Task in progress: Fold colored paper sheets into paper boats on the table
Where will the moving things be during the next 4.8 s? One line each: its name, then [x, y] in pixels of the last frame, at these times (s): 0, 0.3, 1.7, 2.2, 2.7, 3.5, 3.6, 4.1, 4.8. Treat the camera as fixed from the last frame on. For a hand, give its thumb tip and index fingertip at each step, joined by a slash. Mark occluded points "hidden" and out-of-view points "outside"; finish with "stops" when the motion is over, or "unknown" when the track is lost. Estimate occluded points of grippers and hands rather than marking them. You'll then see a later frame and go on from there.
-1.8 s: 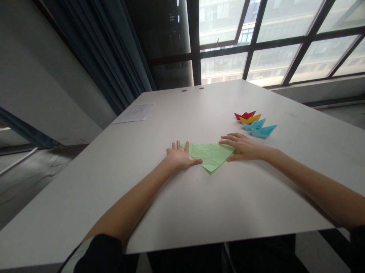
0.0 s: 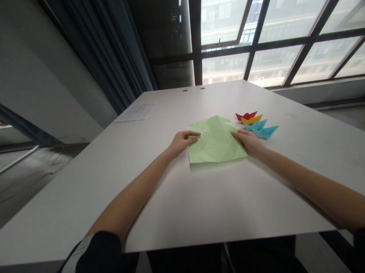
light green paper sheet: [216, 140] [212, 137] [213, 148] [213, 143] [217, 167] [216, 148] [217, 144] [212, 144] [213, 146]
left hand: [199, 140]/[200, 135] [197, 136]/[197, 132] [200, 137]/[198, 135] [199, 137]/[197, 134] [199, 148]/[203, 143] [183, 126]/[191, 123] [179, 123]/[187, 120] [199, 138]/[197, 132] [200, 136]/[199, 132]
right hand: [231, 133]/[228, 134] [232, 134]/[232, 128] [227, 138]/[227, 136] [229, 137]/[227, 131] [233, 132]/[222, 139] [231, 137]/[228, 131] [232, 134]/[230, 129] [229, 135]/[228, 130] [229, 136]/[227, 133]

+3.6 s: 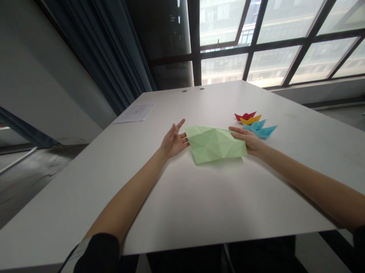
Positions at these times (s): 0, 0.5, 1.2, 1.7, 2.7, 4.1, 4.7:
light green paper sheet: [216, 144] [211, 145] [212, 147] [212, 150] [213, 144] [212, 141] [213, 146]
left hand: [178, 124]/[186, 120] [198, 139]/[196, 132] [199, 136]/[198, 133] [205, 138]/[204, 136] [204, 134]/[203, 133] [197, 135]/[196, 124] [204, 143]/[205, 133]
right hand: [231, 134]/[229, 129] [229, 136]/[227, 130] [228, 136]/[226, 133] [225, 138]/[223, 136] [228, 135]/[229, 133] stops

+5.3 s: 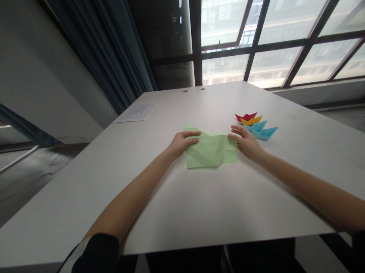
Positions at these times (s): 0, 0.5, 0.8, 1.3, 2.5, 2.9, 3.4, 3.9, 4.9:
light green paper sheet: [210, 149] [212, 148] [212, 146] [214, 147] [210, 127] [212, 133] [212, 136] [211, 136] [215, 144]
left hand: [201, 141]/[201, 134] [199, 139]/[199, 131] [198, 139]/[194, 127] [194, 139]/[191, 130] [189, 122]/[189, 124] [187, 129]/[183, 119] [199, 137]/[198, 130] [199, 136]/[198, 130] [204, 137]/[202, 135]
right hand: [229, 135]/[231, 129] [228, 139]/[225, 136] [229, 138]/[226, 134] [231, 134]/[234, 127] [235, 130]/[236, 119] [236, 129]/[236, 124] [233, 133]/[232, 127] [232, 135]/[230, 129] [226, 139]/[226, 136]

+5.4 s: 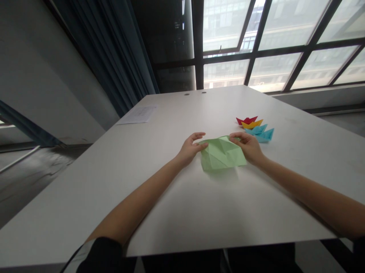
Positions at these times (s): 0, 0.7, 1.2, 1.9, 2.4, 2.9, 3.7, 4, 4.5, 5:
light green paper sheet: [221, 152] [226, 149] [220, 155] [224, 159] [222, 157] [217, 152] [218, 153] [220, 158] [216, 161] [213, 149]
left hand: [209, 144]/[205, 135] [214, 149]/[211, 146] [211, 142]/[211, 142] [212, 146]/[222, 138] [209, 143]/[214, 144] [204, 141]/[208, 140] [204, 140]/[210, 139] [208, 144]/[212, 142] [207, 142]/[213, 140] [199, 136]/[205, 135]
right hand: [230, 140]/[229, 139] [232, 138]/[230, 137] [229, 142]/[226, 142] [228, 150]/[222, 149] [230, 138]/[224, 141] [227, 142]/[223, 140] [229, 143]/[227, 143] [231, 142]/[230, 143] [226, 152]/[224, 152] [226, 141]/[223, 145]

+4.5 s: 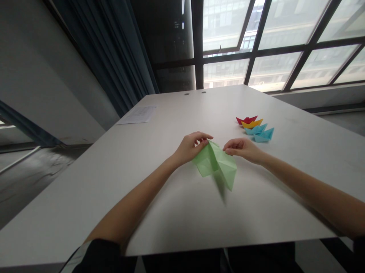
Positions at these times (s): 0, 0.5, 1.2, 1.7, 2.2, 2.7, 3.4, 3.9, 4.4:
light green paper sheet: [216, 161] [213, 149] [215, 142] [213, 139] [215, 146] [213, 139] [216, 142] stops
left hand: [207, 141]/[213, 140] [199, 136]/[204, 135] [199, 138]/[193, 131] [198, 139]/[192, 134] [195, 137]/[196, 134] [199, 139]/[199, 134] [207, 143]/[206, 134] [217, 148]/[212, 134] [218, 151]/[205, 132]
right hand: [226, 152]/[224, 151] [226, 141]/[223, 144] [230, 138]/[229, 136] [232, 136]/[231, 135] [235, 134]/[234, 130] [231, 139]/[229, 133] [227, 143]/[224, 135] [223, 144]/[225, 136] [221, 146]/[224, 137]

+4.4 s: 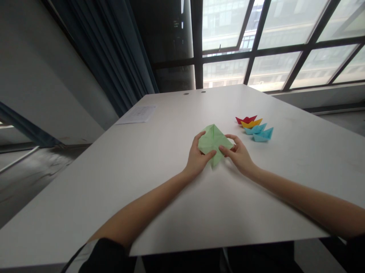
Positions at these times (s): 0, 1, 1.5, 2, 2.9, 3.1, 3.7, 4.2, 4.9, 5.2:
light green paper sheet: [214, 143] [214, 144] [212, 146] [214, 147] [216, 175] [212, 168] [215, 146] [211, 149] [214, 145] [215, 146]
left hand: [218, 152]/[204, 133] [201, 149]/[200, 131] [203, 149]/[201, 131] [200, 143]/[198, 129] [195, 159]/[204, 150] [191, 148]/[199, 137] [197, 145]/[198, 138] [199, 142]/[198, 134] [209, 146]/[206, 138] [207, 145]/[205, 138]
right hand: [220, 148]/[224, 138] [229, 141]/[226, 130] [226, 144]/[221, 138] [230, 140]/[227, 133] [235, 147]/[227, 142] [232, 148]/[228, 143] [234, 137]/[233, 133] [230, 143]/[227, 136] [225, 147]/[223, 139] [228, 143]/[226, 137]

